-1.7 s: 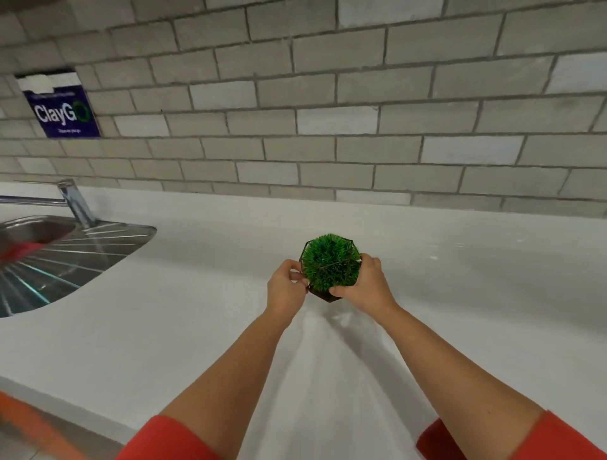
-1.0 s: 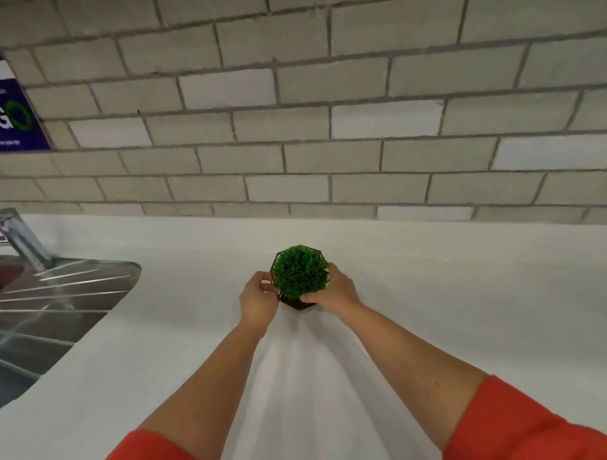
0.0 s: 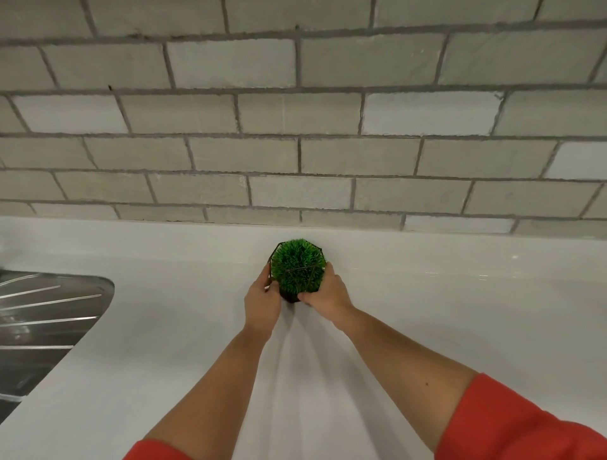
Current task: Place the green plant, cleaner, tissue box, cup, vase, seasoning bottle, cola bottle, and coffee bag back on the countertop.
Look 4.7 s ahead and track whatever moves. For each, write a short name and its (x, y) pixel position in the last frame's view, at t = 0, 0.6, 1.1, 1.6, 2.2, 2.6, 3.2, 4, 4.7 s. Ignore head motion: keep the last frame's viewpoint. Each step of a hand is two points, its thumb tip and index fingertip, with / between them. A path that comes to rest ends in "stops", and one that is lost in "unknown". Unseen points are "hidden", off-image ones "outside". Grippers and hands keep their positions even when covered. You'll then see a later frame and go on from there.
left hand: (273, 281)/(272, 256) (284, 283)/(275, 266) (399, 282)/(390, 268) outside outside outside unknown
right hand: (298, 295)/(321, 264) (328, 299)/(342, 272) (427, 321)/(433, 324) outside outside unknown

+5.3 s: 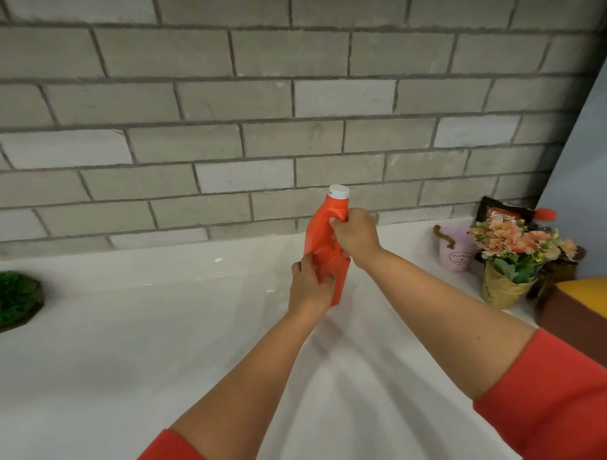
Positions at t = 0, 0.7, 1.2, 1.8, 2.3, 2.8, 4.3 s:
orange cleaner jug: (327, 248) (326, 236) stops
brown tissue box with yellow lid: (579, 318) (579, 318) (579, 318) (579, 318) (579, 318) outside (369, 357)
left hand: (326, 270)/(315, 250) (341, 272)/(320, 244) (350, 272)/(326, 239) (448, 278)/(430, 260) (578, 307)/(557, 301) (578, 280)/(545, 278) (288, 304)/(282, 310)
right hand: (332, 218)/(331, 228) (335, 208)/(334, 208) (340, 238)/(343, 212) (468, 235)/(456, 232) outside outside (422, 379)/(443, 343)

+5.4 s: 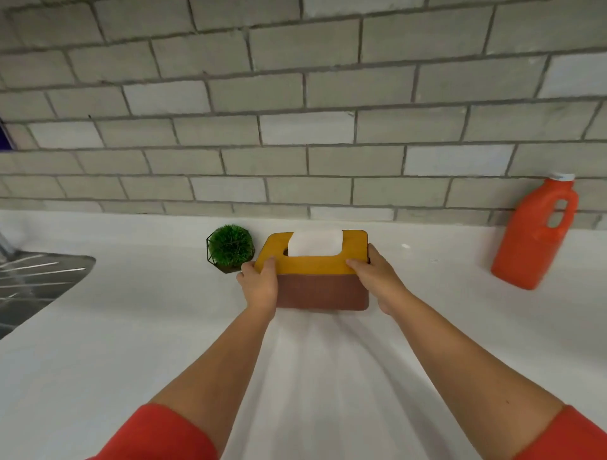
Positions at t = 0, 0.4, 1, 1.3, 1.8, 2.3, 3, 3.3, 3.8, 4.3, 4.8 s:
brown tissue box with yellow lid: (315, 270) (310, 259) (311, 258) (312, 256) (302, 255) stops
left hand: (269, 256)/(256, 262) (278, 245)/(260, 242) (281, 247)/(260, 244) (283, 245)/(261, 237) (309, 238)/(299, 226) (508, 282)/(501, 276) outside outside outside outside outside
right hand: (348, 255)/(355, 244) (337, 244)/(349, 240) (337, 240)/(354, 236) (337, 238)/(354, 231) (383, 260)/(384, 258) (554, 318)/(537, 318) outside outside outside outside outside

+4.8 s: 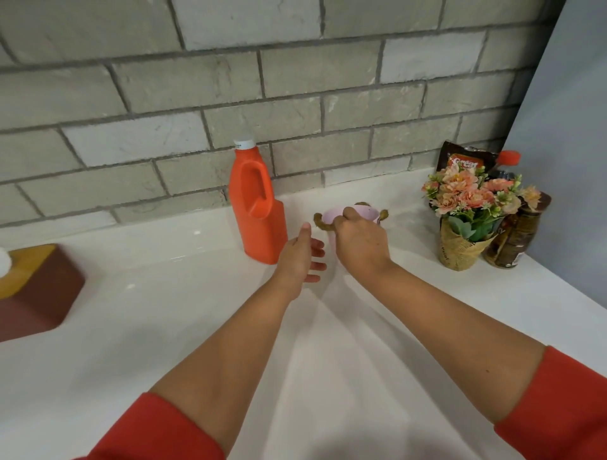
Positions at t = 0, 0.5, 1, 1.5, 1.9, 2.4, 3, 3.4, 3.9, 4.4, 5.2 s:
pink cup with rope handles: (351, 226) (229, 248) (111, 284) (113, 268) stops
woven vase of peach flowers: (470, 214) (470, 214) (470, 214) (470, 214) (470, 214) (470, 214) (470, 214) (470, 214) (470, 214) (471, 216) (422, 209)
left hand: (308, 223)/(326, 246) (204, 270)/(218, 269) (65, 307)/(81, 299) (51, 270)/(60, 268) (60, 266)/(69, 259) (54, 269)/(55, 263) (169, 263)/(167, 249) (302, 271)/(304, 256) (415, 269)/(412, 254) (458, 259)/(436, 236) (431, 249)/(405, 223)
right hand: (344, 230)/(329, 217) (219, 276)/(213, 261) (132, 298)/(119, 276) (120, 283)/(128, 267) (116, 275)/(128, 260) (146, 268)/(158, 224) (253, 271)/(262, 250) (380, 283)/(386, 265) (468, 277)/(497, 250) (451, 264)/(487, 230) (419, 254)/(432, 225)

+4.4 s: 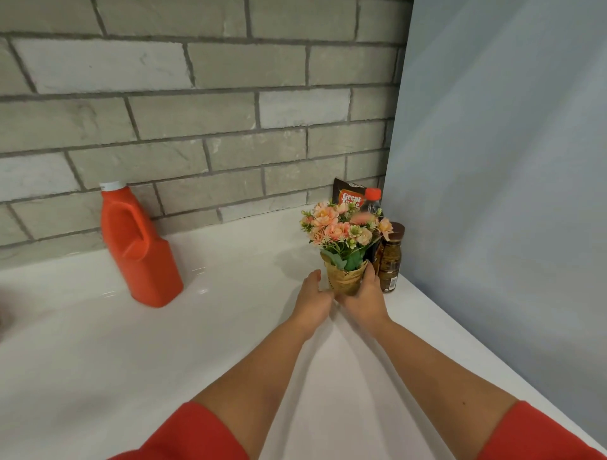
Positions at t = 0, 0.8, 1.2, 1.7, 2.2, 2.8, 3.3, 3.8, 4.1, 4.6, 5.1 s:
woven vase of peach flowers: (345, 247) (296, 243) (189, 252) outside outside outside outside outside stops
left hand: (333, 288)/(319, 267) (304, 281)/(284, 257) (204, 294)/(174, 263) outside outside outside outside outside (38, 335)/(41, 317) (228, 296)/(230, 277) (315, 289)/(312, 271)
right hand: (330, 294)/(363, 258) (295, 286)/(308, 257) (189, 304)/(204, 270) outside outside outside outside outside (79, 315)/(79, 320) (267, 266)/(259, 263) (375, 255)/(412, 225)

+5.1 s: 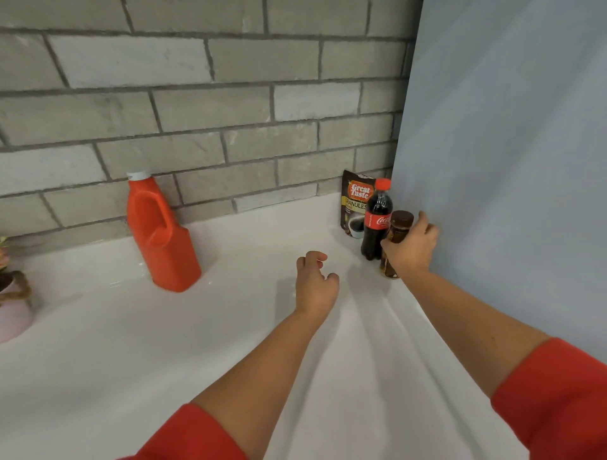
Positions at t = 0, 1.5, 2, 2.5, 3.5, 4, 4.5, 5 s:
orange cleaner jug: (161, 235) (161, 235) (161, 235) (160, 234) (121, 245) stops
brown seasoning bottle: (396, 244) (161, 284) (74, 293) (67, 281) stops
left hand: (329, 273)/(326, 257) (170, 309)/(159, 285) (94, 305)/(72, 295) (88, 294)/(66, 282) (83, 309)/(50, 300) (182, 290)/(173, 276) (285, 268)/(273, 251) (309, 265)/(297, 246)
right hand: (385, 242)/(421, 213) (139, 305)/(151, 269) (107, 295)/(119, 265) (148, 272)/(188, 234) (141, 292)/(172, 249) (241, 267)/(247, 245) (361, 250)/(379, 238) (356, 233)/(383, 217)

